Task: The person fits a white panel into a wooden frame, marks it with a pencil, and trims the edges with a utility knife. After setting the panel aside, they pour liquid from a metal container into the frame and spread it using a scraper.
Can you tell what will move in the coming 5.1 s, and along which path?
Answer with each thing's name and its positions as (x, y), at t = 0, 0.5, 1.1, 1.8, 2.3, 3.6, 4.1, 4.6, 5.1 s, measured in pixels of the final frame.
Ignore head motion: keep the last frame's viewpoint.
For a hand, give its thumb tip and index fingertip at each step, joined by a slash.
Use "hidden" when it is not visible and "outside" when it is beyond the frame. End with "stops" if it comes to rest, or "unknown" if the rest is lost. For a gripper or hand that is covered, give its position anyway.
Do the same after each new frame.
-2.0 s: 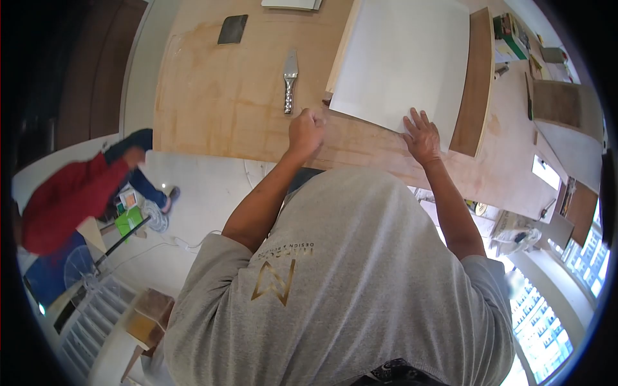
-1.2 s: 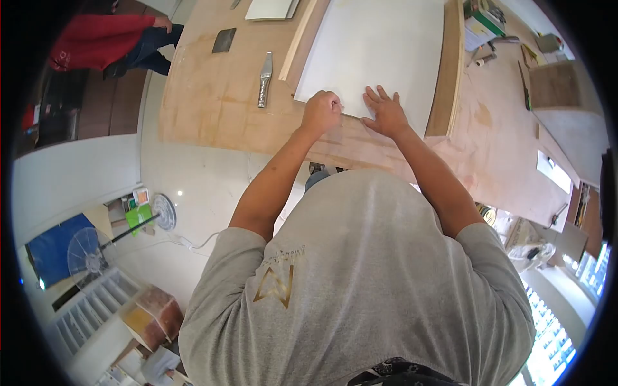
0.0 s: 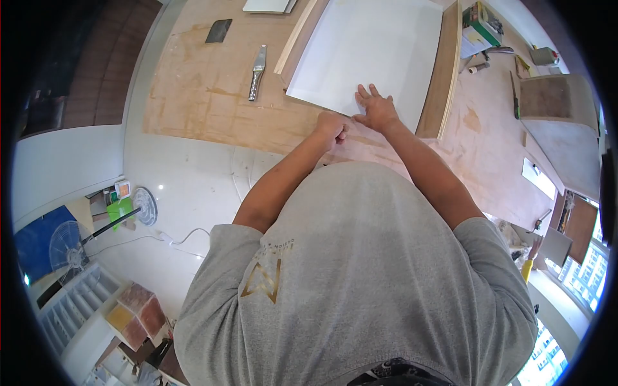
short yellow pencil: (345, 125) (347, 115) (344, 113) (344, 108) (319, 116) (340, 120) (337, 120) (340, 121) (348, 116)
left hand: (346, 118)/(347, 122) (343, 117)/(341, 117) (341, 110)/(339, 111) (341, 108)/(340, 108) (329, 116)/(331, 120) (341, 121)/(345, 127) (340, 123)/(344, 129) (341, 121)/(342, 124) (346, 120)/(341, 123)

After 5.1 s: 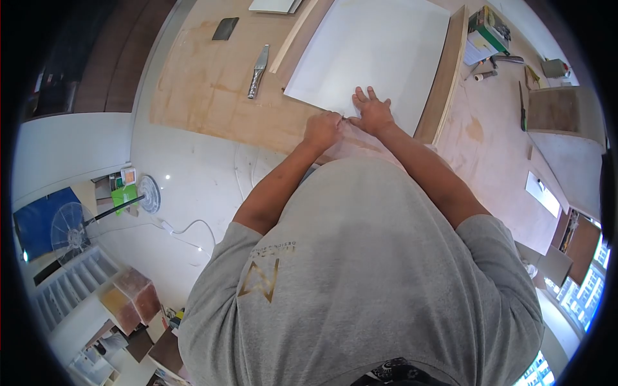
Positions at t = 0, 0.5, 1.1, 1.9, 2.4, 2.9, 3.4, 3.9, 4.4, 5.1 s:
short yellow pencil: (343, 118) (344, 118) (342, 119) (338, 120) (338, 120) (336, 120) (337, 119) (336, 119) (321, 121) (283, 91)
left hand: (341, 122)/(336, 124) (342, 120)/(337, 122) (336, 133)/(333, 135) (338, 120)/(341, 128) (336, 121)/(340, 129) (335, 123)/(340, 126) (335, 122)/(340, 126) (334, 122)/(338, 126) (322, 123)/(323, 122) (299, 90)/(293, 97)

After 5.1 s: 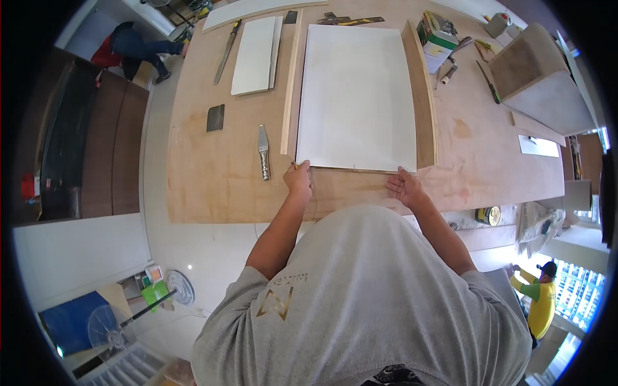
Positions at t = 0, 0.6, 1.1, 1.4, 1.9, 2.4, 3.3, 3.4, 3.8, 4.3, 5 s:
white laminate panel with gray-brown back: (355, 95) (356, 92) (364, 62) (464, 114) (475, 178) (508, 198) (493, 175) (493, 173) (493, 172) (494, 142) (494, 142)
three-sided wooden frame: (421, 96) (421, 96) (421, 96) (421, 96) (421, 96) (421, 96) (421, 96) (367, 99) (356, 102) (353, 132) (383, 105)
short yellow pencil: (295, 165) hidden hidden hidden hidden (448, 193) hidden hidden hidden hidden hidden
left hand: (308, 160)/(305, 168) (319, 136)/(319, 142) (366, 149)/(357, 138) (430, 213)/(445, 202) (457, 257)/(473, 245) (456, 190)/(459, 181) (337, 123)/(328, 117) (306, 116)/(288, 116) (294, 139)/(284, 139) (294, 179)/(278, 181) (385, 140)/(377, 117)
right hand: (399, 167)/(393, 174) (401, 168)/(389, 173) (398, 164)/(392, 167) (563, 121)/(516, 87) (517, 222)/(511, 213) (519, 235)/(516, 228) (491, 211)/(483, 217) (488, 211)/(480, 215) (486, 206)/(490, 213) (419, 163)/(437, 151) (450, 125)/(441, 128)

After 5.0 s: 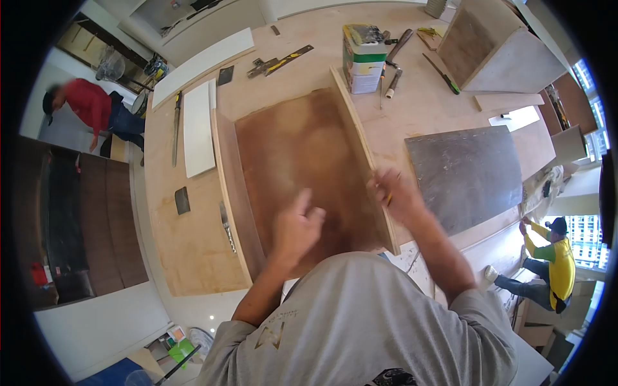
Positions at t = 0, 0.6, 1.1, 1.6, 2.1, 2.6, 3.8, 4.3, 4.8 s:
three-sided wooden frame: (304, 174) (303, 174) (299, 181) (278, 184) (291, 167) (299, 157) (294, 186) (297, 183) (295, 175)
flat metal glue scraper: (369, 36) (369, 34) (303, 93) (254, 190) (241, 189) (241, 191) (241, 182) stops
green metal adhesive can: (364, 59) (364, 59) (364, 59) (364, 59) (361, 54) (364, 54) (344, 58) stops
left hand: (314, 211)/(302, 188) (244, 190)/(219, 185) (242, 188)/(223, 183) (261, 198)/(266, 204) (236, 200)/(233, 188) (236, 204)/(234, 187) (237, 196)/(233, 190) stops
right hand: (384, 168)/(376, 174) (378, 39)/(375, 36) (320, 100)/(321, 102) (279, 216)/(276, 210) (350, 60)/(394, 48) (354, 69)/(390, 64) unknown

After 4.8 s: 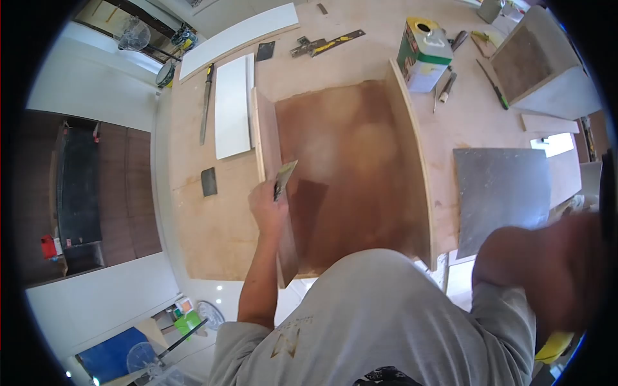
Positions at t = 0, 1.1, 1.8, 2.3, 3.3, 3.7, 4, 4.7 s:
flat metal glue scraper: (284, 178) (282, 181) (261, 173) (295, 161) (327, 155) (314, 174) (315, 135) (332, 177)
green metal adhesive can: (424, 55) (428, 51) (388, 135) (356, 165) (417, 143) (471, 109) (430, 126) (441, 168)
left hand: (278, 191)/(275, 182) (276, 196)/(273, 177) (269, 181)/(264, 181) (288, 161)/(291, 158) (318, 155)/(321, 161) (310, 178)/(305, 186) (315, 139)/(310, 145) (332, 181)/(327, 185)

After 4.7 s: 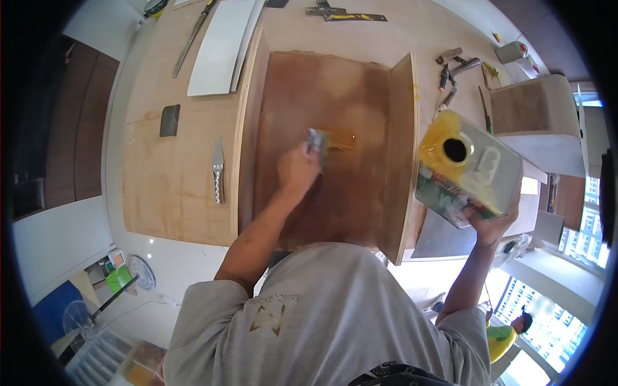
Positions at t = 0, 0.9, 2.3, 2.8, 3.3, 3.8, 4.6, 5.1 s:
three-sided wooden frame: (326, 154) (326, 154) (319, 150) (322, 152) (322, 149) (318, 145) (321, 152) (315, 152)
flat metal glue scraper: (317, 145) (303, 156) (409, 135) (412, 224) (475, 129) (416, 96) (425, 104) (332, 78)
green metal adhesive can: (467, 171) (445, 140) (456, 143) stops
left hand: (316, 149)/(308, 152) (294, 161)/(280, 168) (250, 149)/(246, 136) (248, 145)/(243, 135) stops
right hand: (467, 203)/(510, 168) (454, 166)/(486, 175) (414, 146)/(417, 150) (425, 219)/(424, 223) (481, 142)/(485, 139) (425, 101)/(423, 97) (432, 112)/(435, 107) (335, 92)/(332, 88)

